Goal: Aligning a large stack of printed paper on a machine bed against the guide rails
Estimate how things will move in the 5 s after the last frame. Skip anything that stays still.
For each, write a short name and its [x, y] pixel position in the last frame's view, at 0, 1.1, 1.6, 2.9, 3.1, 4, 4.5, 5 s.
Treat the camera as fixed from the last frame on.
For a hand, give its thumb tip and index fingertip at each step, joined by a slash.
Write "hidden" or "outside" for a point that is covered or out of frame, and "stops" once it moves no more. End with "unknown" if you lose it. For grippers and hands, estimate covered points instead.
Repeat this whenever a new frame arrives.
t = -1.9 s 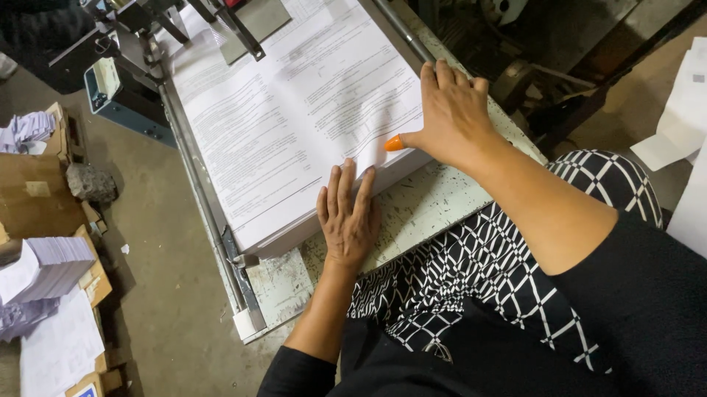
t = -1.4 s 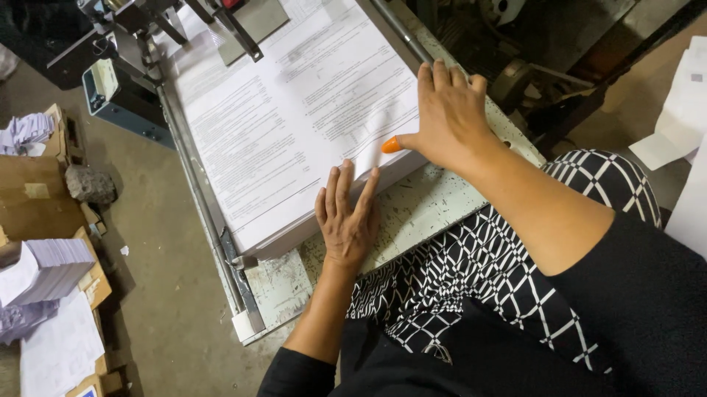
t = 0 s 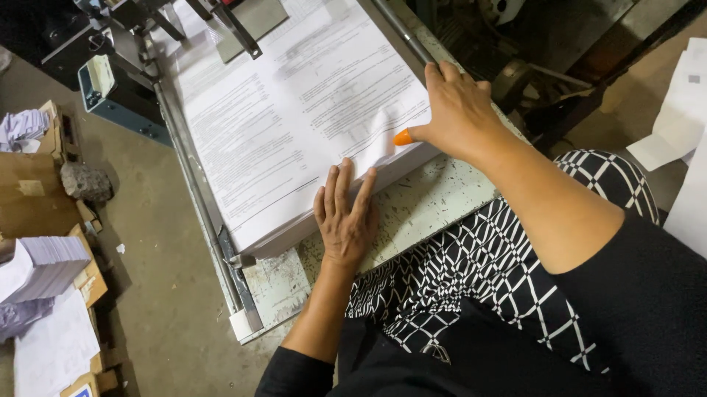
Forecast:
left hand: [368, 192]/[371, 170] [369, 194]/[369, 169] [366, 193]/[371, 171] [363, 194]/[368, 170] [358, 198]/[368, 171] [355, 198]/[366, 178] [352, 203]/[359, 172] [363, 192]/[368, 169]
right hand: [396, 139]/[431, 63] [374, 142]/[431, 62] [389, 142]/[429, 62] [392, 139]/[429, 62] [391, 145]/[426, 67] [395, 144]/[433, 87] [401, 141]/[420, 83] [394, 136]/[425, 64]

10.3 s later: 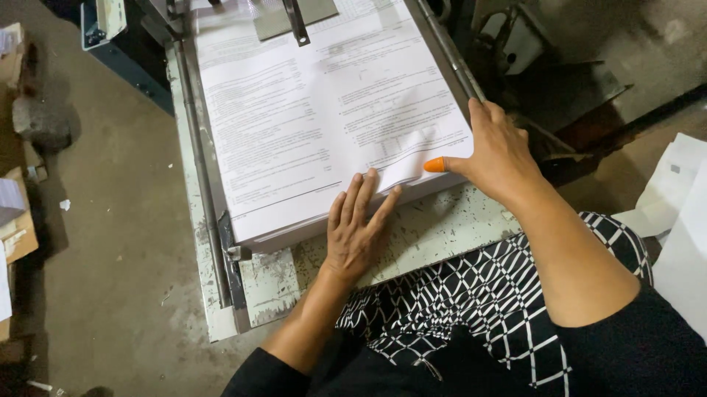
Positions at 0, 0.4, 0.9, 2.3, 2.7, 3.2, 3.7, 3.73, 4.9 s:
right hand: [425, 165]/[474, 103] [427, 168]/[475, 102] [433, 166]/[474, 103] [436, 161]/[474, 102] [443, 167]/[476, 103] [438, 168]/[475, 101] [432, 164]/[474, 102] [432, 163]/[475, 102] [439, 167]/[475, 102]

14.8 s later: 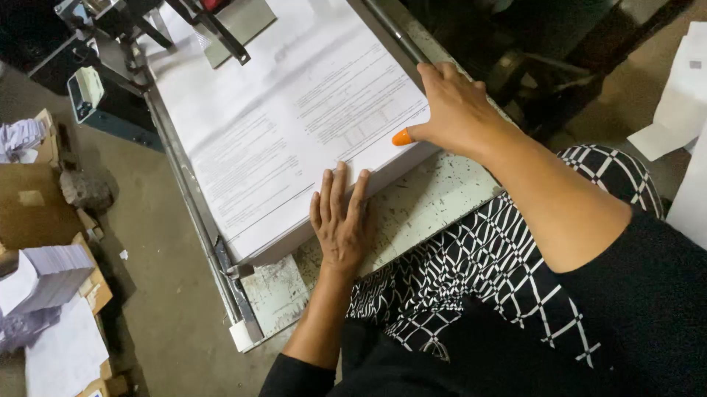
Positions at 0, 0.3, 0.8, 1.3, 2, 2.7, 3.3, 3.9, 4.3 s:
right hand: [395, 142]/[423, 63] [389, 142]/[423, 68] [392, 146]/[424, 63] [378, 146]/[425, 69] [397, 144]/[422, 66] [380, 145]/[426, 77] [395, 144]/[424, 65] [380, 145]/[426, 79] [382, 140]/[425, 71]

